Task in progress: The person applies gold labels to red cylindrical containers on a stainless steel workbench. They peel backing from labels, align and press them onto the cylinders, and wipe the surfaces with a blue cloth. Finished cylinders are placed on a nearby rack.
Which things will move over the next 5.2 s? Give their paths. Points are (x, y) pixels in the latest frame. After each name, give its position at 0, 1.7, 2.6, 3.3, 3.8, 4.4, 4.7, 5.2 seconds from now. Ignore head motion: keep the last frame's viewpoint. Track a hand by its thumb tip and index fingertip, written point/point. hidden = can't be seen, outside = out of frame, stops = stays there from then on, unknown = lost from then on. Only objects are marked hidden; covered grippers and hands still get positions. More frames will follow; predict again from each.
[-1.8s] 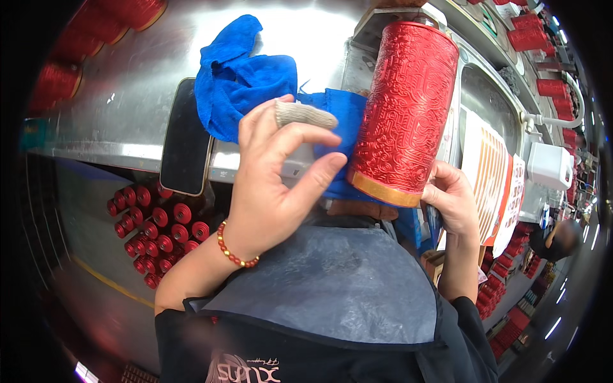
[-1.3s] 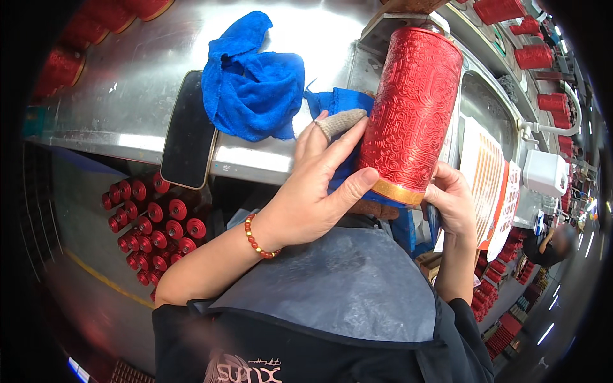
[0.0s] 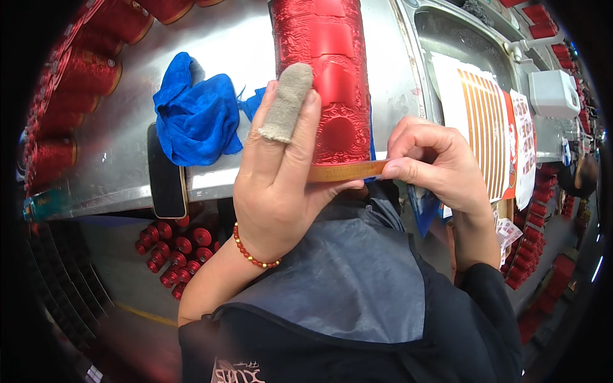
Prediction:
gold label strip: (345, 171) (335, 173) (336, 174) (325, 176) (322, 173) (332, 175) (327, 175) (340, 172)
blue plastic scraper: (424, 209) (422, 206) (429, 212) (408, 199) (407, 200) (421, 208) (417, 205) (407, 202)
left hand: (351, 181)/(313, 87) (341, 182)/(296, 91) (318, 163)/(279, 96) (330, 199)/(361, 187) (336, 201)/(357, 178) (323, 162)/(284, 88) (321, 163)/(280, 91) (342, 205)/(362, 195)
right hand: (383, 172)/(394, 171) (376, 165)/(389, 168) (382, 173)/(395, 172) (363, 165)/(378, 165) (360, 165)/(376, 165) (375, 172)/(390, 170) (368, 168)/(382, 167) (361, 168)/(373, 164)

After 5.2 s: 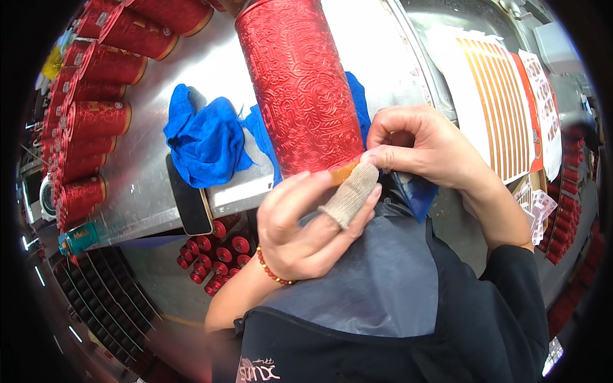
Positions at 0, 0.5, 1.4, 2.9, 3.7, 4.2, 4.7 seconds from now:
gold label strip: (342, 173) (336, 177) (334, 179) (329, 182) (337, 178) (327, 180) (336, 176)
blue plastic scraper: (417, 194) (433, 206) (437, 200) (418, 193) (424, 197) (420, 193) (412, 197)
left hand: (350, 206)/(365, 195) (343, 179)/(279, 111) (320, 180)/(252, 111) (338, 201)/(292, 147) (351, 175)/(311, 104) (336, 194)/(250, 115) (330, 170)/(250, 106)
right hand: (363, 167)/(377, 160) (373, 179)/(387, 170) (379, 172)/(393, 166) (365, 166)/(375, 162) (370, 165)/(380, 163) (367, 160)/(378, 155) (357, 166)/(373, 155)

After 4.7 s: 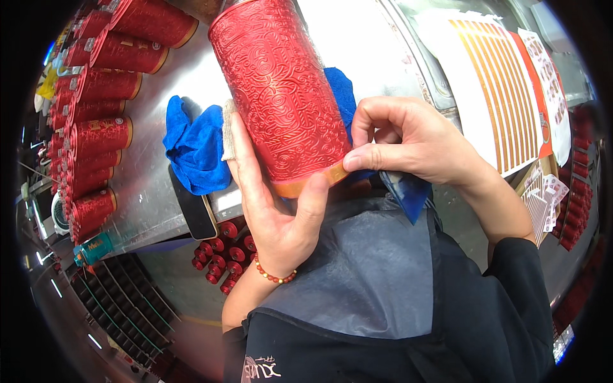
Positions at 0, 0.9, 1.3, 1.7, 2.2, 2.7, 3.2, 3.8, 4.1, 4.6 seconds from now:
red embossed cylindrical bottle: (280, 94) (279, 95) (280, 95) (281, 96) (285, 93) (289, 96) (290, 74) (291, 90) (304, 46) (302, 50)
gold label strip: (326, 178) (324, 177) (328, 175) (313, 181) (297, 182) (309, 177) (307, 170) (310, 171) (331, 162) (326, 167)
blue plastic scraper: (407, 194) (407, 193) (407, 193) (411, 184) (315, 181) (330, 186) (321, 192) (325, 194) (316, 193) (323, 192)
left hand: (318, 172)/(234, 115) (313, 166)/(235, 114) (323, 170)/(240, 111) (322, 174)/(239, 108) (299, 76)/(246, 39) (282, 75)/(256, 39) (317, 61)/(221, 16) (314, 73)/(218, 20) (328, 66)/(219, 16) (324, 67)/(218, 28)
right hand: (347, 165)/(364, 152) (346, 165)/(365, 152) (346, 167)/(363, 152) (353, 141)/(367, 144) (364, 217)/(325, 203) (377, 213)/(338, 199) (372, 202)/(336, 195) (370, 201)/(334, 194) (365, 202)/(326, 193) (367, 199)/(334, 193)

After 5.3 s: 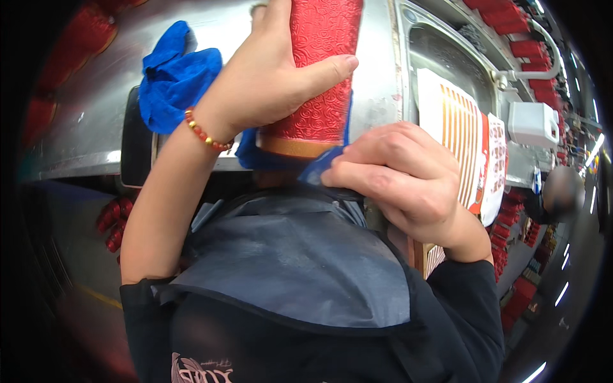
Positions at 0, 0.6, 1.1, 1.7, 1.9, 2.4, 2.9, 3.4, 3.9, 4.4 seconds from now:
red embossed cylindrical bottle: (316, 67) (312, 76) (311, 79) (312, 78) (332, 67) (326, 71) (313, 64) (301, 72) (295, 64) (299, 62)
gold label strip: (295, 147) (296, 149) (291, 152) (293, 149) (305, 152) (306, 154) (307, 153) (296, 156) (296, 148) (288, 147)
blue plastic scraper: (321, 169) (326, 172) (326, 167) (328, 167) (327, 165) (323, 166) (333, 167) (348, 174) (427, 139) (492, 202)
left hand: (350, 60)/outside (336, 50)/(337, 38) (331, 49)/(324, 25) (353, 69)/(333, 14) (360, 75)/outside (353, 75)/outside (342, 67)/outside (290, 53)/(278, 19) (285, 171)/(277, 123) (281, 149)/(279, 85)
right hand: (359, 186)/(337, 170) (366, 181)/(342, 169) (368, 180)/(344, 166) (359, 180)/(342, 167) (357, 183)/(342, 169) (354, 187)/(343, 170) (357, 186)/(350, 165) (360, 179)/(356, 160) (430, 138)/(432, 124) (494, 180)/(495, 188)

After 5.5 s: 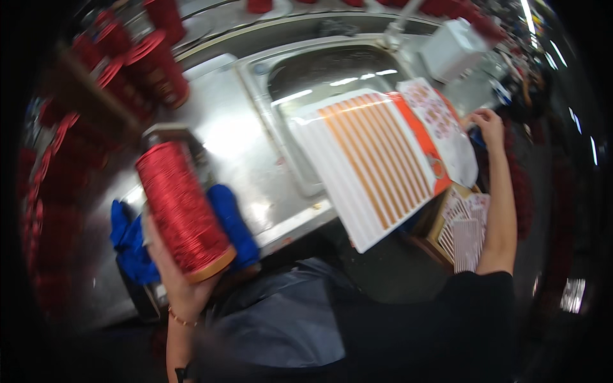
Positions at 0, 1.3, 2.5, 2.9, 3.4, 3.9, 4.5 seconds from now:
gold label strip: (213, 267) (216, 267) (229, 264) (228, 265) (224, 268) (220, 270) (216, 271)
blue plastic scraper: hidden hidden (217, 173) (214, 175) (207, 178) stops
clear label with gold characters: (468, 123) (195, 277) (190, 205) stops
left hand: (227, 261)/(153, 215) (239, 256)/(152, 203) (219, 244)/(162, 197) (216, 244)/(162, 198) (207, 237)/(162, 197) (186, 212)/(165, 183) (186, 213)/(163, 182)
right hand: (473, 117)/(473, 115) (209, 246)/(194, 245) (171, 165)/(167, 163) (169, 168)/(166, 163) (164, 173)/(162, 167) (165, 173)/(163, 167) (169, 168)/(158, 157)

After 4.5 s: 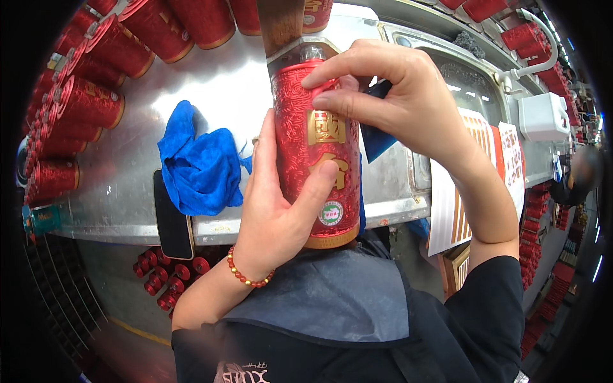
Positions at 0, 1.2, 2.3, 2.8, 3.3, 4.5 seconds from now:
blue plastic scraper: (377, 132) (383, 169) (378, 156) (385, 148) (388, 71) (376, 162)
clear label with gold characters: (328, 150) (323, 156) (325, 154) (324, 155) (322, 156) (316, 143)
left hand: (329, 163)/(283, 108) (276, 101)/(267, 73) (311, 87)/(298, 63) (312, 86)/(298, 64) (279, 85)/(285, 69) (318, 171)/(284, 117)
right hand: (326, 99)/(315, 78) (337, 126)/(341, 66) (327, 106)/(323, 63) (331, 100)/(322, 62) (391, 38)/(361, 34) (386, 156)/(369, 119)

